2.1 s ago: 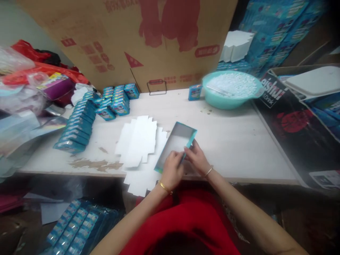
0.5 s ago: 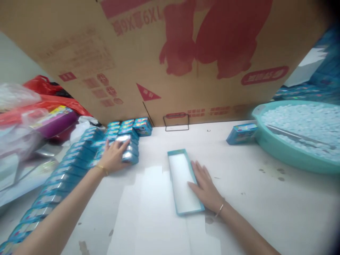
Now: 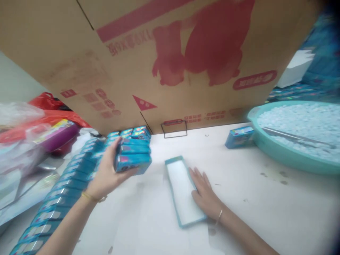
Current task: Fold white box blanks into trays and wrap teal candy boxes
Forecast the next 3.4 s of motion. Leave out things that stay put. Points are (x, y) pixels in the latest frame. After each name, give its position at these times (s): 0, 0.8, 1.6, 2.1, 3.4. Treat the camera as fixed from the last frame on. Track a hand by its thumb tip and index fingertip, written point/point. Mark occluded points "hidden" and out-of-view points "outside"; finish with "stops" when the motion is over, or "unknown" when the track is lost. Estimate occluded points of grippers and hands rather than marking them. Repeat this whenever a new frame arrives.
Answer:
bunch of three teal candy boxes: (133, 156) (180, 162) stops
bunch of three teal candy boxes: (126, 134) (126, 134) (129, 144) (172, 202) (196, 188)
left hand: (140, 167)/(125, 138) (162, 165)/(159, 136) (131, 155)/(125, 135) (173, 226)/(161, 175) (189, 205)/(195, 176)
right hand: (196, 191)/(188, 168) (197, 186)/(191, 168) (197, 187)/(190, 168) (196, 183)/(190, 168) (198, 180)/(193, 163)

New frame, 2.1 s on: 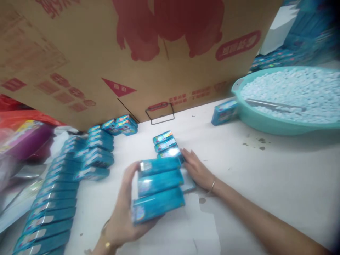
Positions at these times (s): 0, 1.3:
bunch of three teal candy boxes: (158, 188) (182, 169)
left hand: (163, 207)/(144, 164) (178, 185)/(181, 158)

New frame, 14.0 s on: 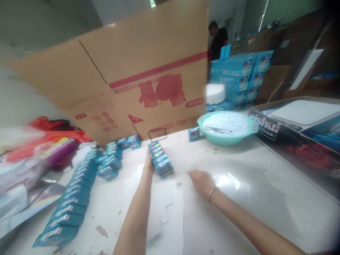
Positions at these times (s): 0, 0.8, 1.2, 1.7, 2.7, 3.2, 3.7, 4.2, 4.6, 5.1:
teal cardboard tray with white inside: (160, 161) (172, 161) (167, 201) outside outside outside outside outside (218, 236) (211, 248)
bunch of three teal candy boxes: (157, 151) (171, 147) (166, 174) (216, 229) (229, 222) (224, 219) (224, 219) (224, 219) (215, 215) (212, 211)
bunch of three teal candy boxes: (164, 165) (172, 166) (162, 219) outside outside outside outside outside outside outside
clear plastic wrapping sleeve: (228, 188) (220, 181) (234, 195) (243, 197) (249, 191) (241, 188) (242, 184) (236, 185) (229, 188) (220, 197)
left hand: (151, 148)/(159, 150) (169, 149)/(172, 151) (160, 183)/(165, 187) (215, 239)/(212, 226) (230, 233)/(227, 215) (211, 211)/(207, 202) (214, 190)/(208, 195) (213, 194)/(206, 202) (203, 200)/(201, 207) (197, 203)/(195, 210)
right hand: (195, 177)/(190, 178) (190, 175)/(184, 175) (222, 216)/(211, 201) (231, 209)/(222, 204) (239, 203)/(229, 199) (248, 208)/(242, 208) (251, 208)/(242, 206) (252, 215)/(241, 209) (244, 217)/(234, 213) (236, 219)/(235, 224)

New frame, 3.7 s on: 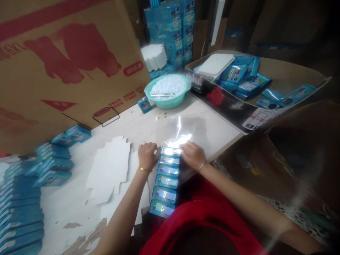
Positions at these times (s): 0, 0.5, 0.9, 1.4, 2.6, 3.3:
teal cardboard tray with white inside: (166, 183) (166, 183) (163, 175) (164, 185) (163, 190) (169, 166)
bunch of three teal candy boxes: (169, 161) (169, 161) (163, 163) (165, 162) (155, 170) (155, 159)
bunch of three teal candy boxes: (164, 196) (164, 196) (163, 189) (164, 196) (169, 201) (181, 168)
clear plastic wrapping sleeve: (177, 135) (170, 136) (167, 140) (166, 150) (162, 186) (168, 163)
left hand: (160, 147)/(158, 153) (156, 150)/(153, 158) (150, 158)/(150, 164) (151, 163)/(151, 168) (156, 224)/(160, 232) (191, 193)/(190, 195)
right hand: (182, 148)/(179, 149) (180, 151)/(176, 151) (176, 155)/(172, 156) (178, 159)/(178, 162) (188, 208)/(192, 211) (195, 161)/(198, 168)

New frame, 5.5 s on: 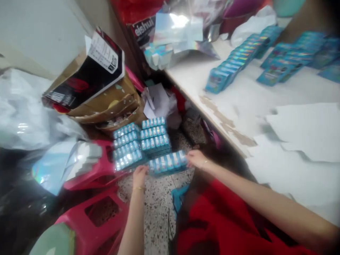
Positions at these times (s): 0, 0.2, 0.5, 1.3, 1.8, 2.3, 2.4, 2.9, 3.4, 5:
teal cardboard tray with white inside: (168, 164) (161, 160) (158, 154) hidden hidden hidden hidden hidden hidden hidden
bunch of three teal candy boxes: (159, 165) (155, 160) (151, 155) hidden hidden hidden hidden hidden hidden hidden
bunch of three teal candy boxes: (177, 160) (168, 157) (165, 152) hidden hidden hidden hidden hidden hidden hidden
clear plastic wrapping sleeve: (168, 162) (161, 159) (158, 153) hidden hidden hidden hidden hidden hidden hidden
white box blank: (308, 132) (308, 132) (308, 132) (308, 132) (314, 125) (335, 187) (329, 189) (321, 186) (333, 181) (332, 177)
right hand: (182, 155)/(185, 161) (171, 155)/(173, 155) (168, 154)/(170, 154) (277, 174)/(295, 162) (287, 185)/(300, 171) outside outside outside outside outside

